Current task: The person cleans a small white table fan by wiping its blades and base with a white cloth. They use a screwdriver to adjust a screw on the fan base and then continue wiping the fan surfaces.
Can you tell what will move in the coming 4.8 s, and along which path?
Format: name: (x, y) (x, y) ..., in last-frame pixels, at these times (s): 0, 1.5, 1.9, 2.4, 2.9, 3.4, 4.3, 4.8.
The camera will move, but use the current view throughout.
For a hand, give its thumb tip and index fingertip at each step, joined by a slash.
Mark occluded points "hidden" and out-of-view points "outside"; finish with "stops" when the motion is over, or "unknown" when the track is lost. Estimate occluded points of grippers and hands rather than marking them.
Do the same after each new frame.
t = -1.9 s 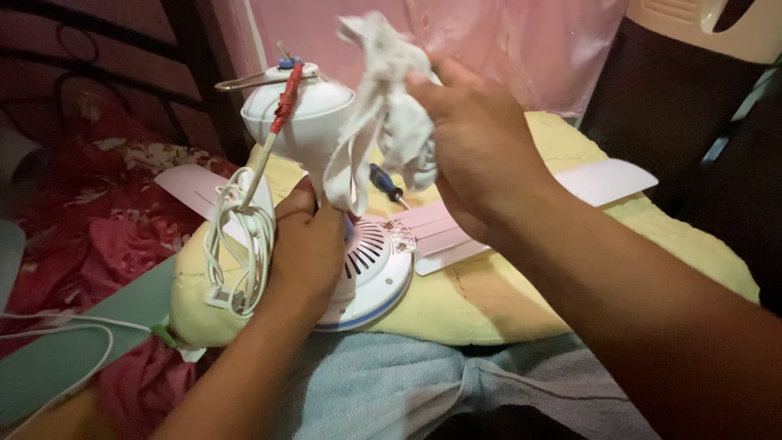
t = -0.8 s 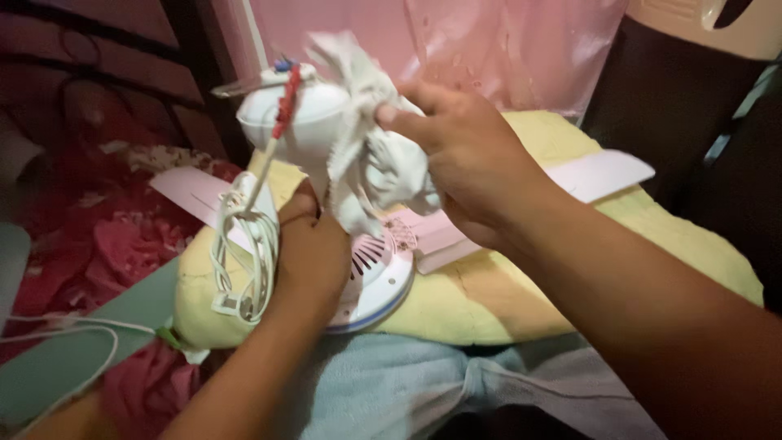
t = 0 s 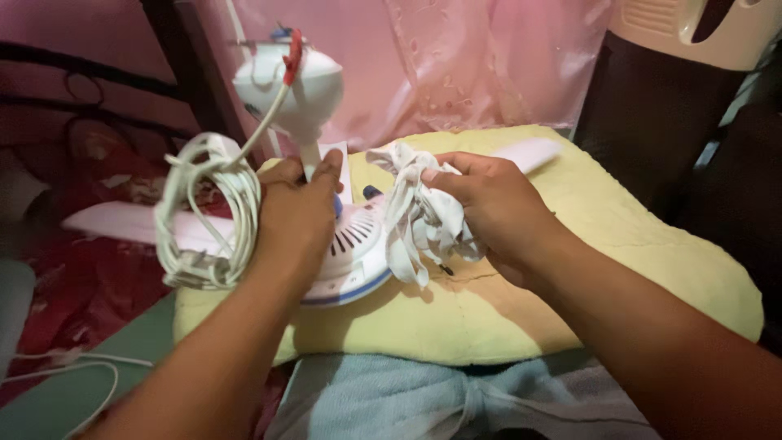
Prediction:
small white fan with coiled cord: (325, 214) (351, 242) (348, 245) (342, 251) stops
white cloth: (424, 210) (457, 223) stops
detached white fan blade: (336, 165) (336, 165) (336, 165) (336, 165) (314, 210) (295, 205) (276, 42) (436, 53)
left hand: (335, 153)/(326, 186) (369, 213)/(349, 212) (363, 235)/(352, 232) (294, 248)/(289, 252) (312, 233)/(287, 250) (252, 221)/(258, 223) (185, 70)/(230, 87) (357, 61)/(367, 90)
right hand: (429, 173)/(410, 172) (469, 224)/(488, 197) (459, 203)/(465, 182) (396, 175)/(383, 186) (391, 187)/(379, 198) (390, 187)/(380, 196) (416, 53)/(401, 84) (471, 13)/(426, 38)

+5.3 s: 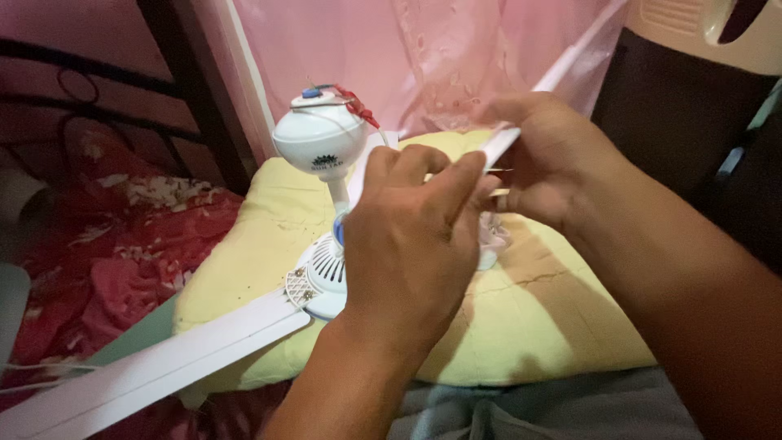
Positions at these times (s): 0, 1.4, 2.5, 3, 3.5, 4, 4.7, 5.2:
detached white fan blade: (550, 83) (535, 157) (528, 190) (495, 204) (494, 202) (503, 203) (547, 184) (538, 190)
left hand: (491, 187)/(484, 158) (468, 287)/(435, 227) (355, 197)/(330, 205) (342, 199)/(335, 196) (356, 194)/(346, 187) (343, 196)/(328, 171) (327, 219)/(318, 250) (385, 208)/(400, 229)
right hand: (484, 112)/(473, 124) (512, 142)/(493, 148) (471, 184)/(458, 193) (452, 201)/(433, 206) (450, 198)/(428, 203) (456, 197)/(445, 202) (471, 190)/(457, 196) (467, 190)/(446, 190)

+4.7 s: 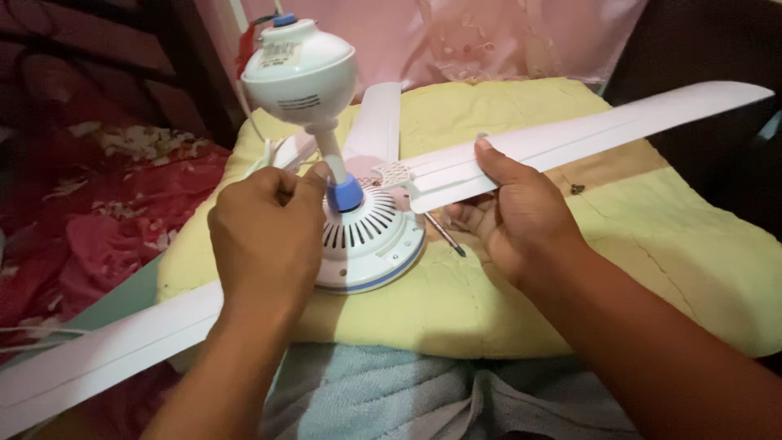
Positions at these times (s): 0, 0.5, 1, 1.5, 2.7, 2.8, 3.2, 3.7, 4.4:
detached white fan blade: (574, 138) (567, 142) (563, 147) (589, 179) (556, 266) (556, 271) (567, 287) (578, 287) (569, 298)
left hand: (321, 174)/(313, 210) (389, 162)/(405, 187) (384, 160)/(399, 185) (372, 151)/(384, 182) (353, 164)/(354, 162) (349, 160)/(350, 159) (356, 158)/(356, 159) (359, 162)/(354, 161) (358, 168)/(357, 171)
right hand: (487, 144)/(469, 151) (483, 143)/(459, 144) (436, 170)/(439, 233) (414, 222)/(402, 107) (451, 294)/(434, 200) (454, 296)/(437, 196) (458, 309)/(440, 204) (467, 312)/(443, 215) (434, 296)/(443, 214)

